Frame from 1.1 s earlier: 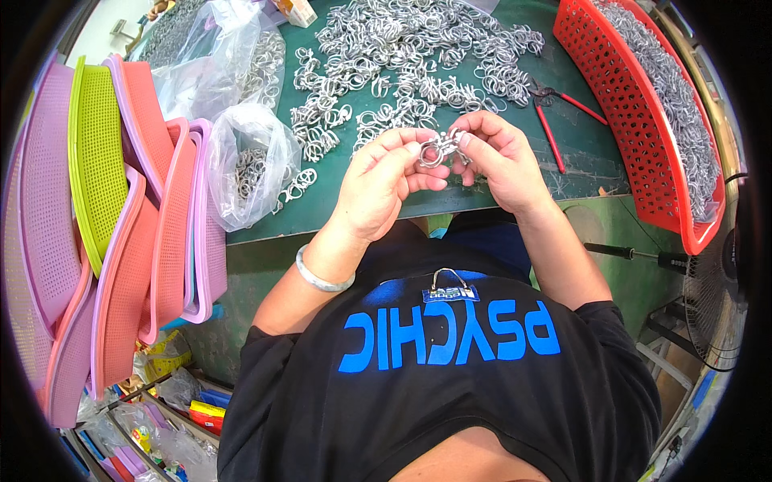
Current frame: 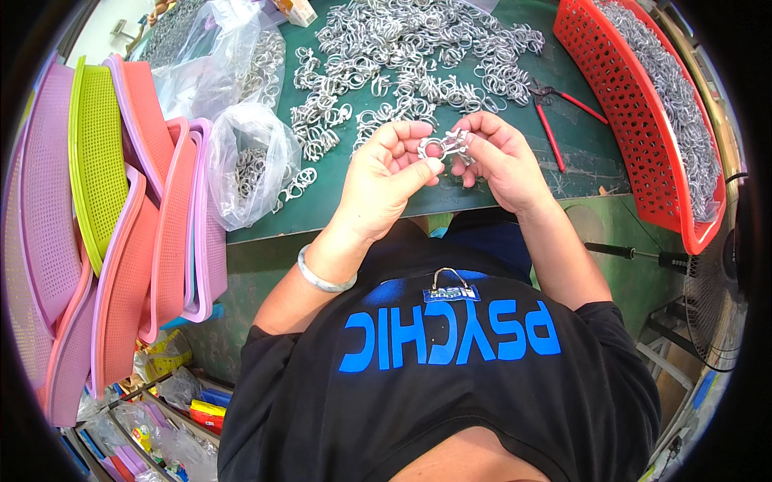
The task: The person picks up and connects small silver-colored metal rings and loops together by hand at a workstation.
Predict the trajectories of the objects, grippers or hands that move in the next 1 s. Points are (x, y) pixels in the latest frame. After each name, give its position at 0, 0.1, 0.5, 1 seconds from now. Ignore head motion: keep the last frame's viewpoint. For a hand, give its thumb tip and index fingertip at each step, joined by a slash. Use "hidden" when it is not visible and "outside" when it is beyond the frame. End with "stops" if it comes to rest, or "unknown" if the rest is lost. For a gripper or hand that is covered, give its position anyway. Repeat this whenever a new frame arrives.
right hand: (463, 134)/(453, 132) (462, 137)/(449, 131) (454, 149)/(439, 139) (460, 143)/(448, 133)

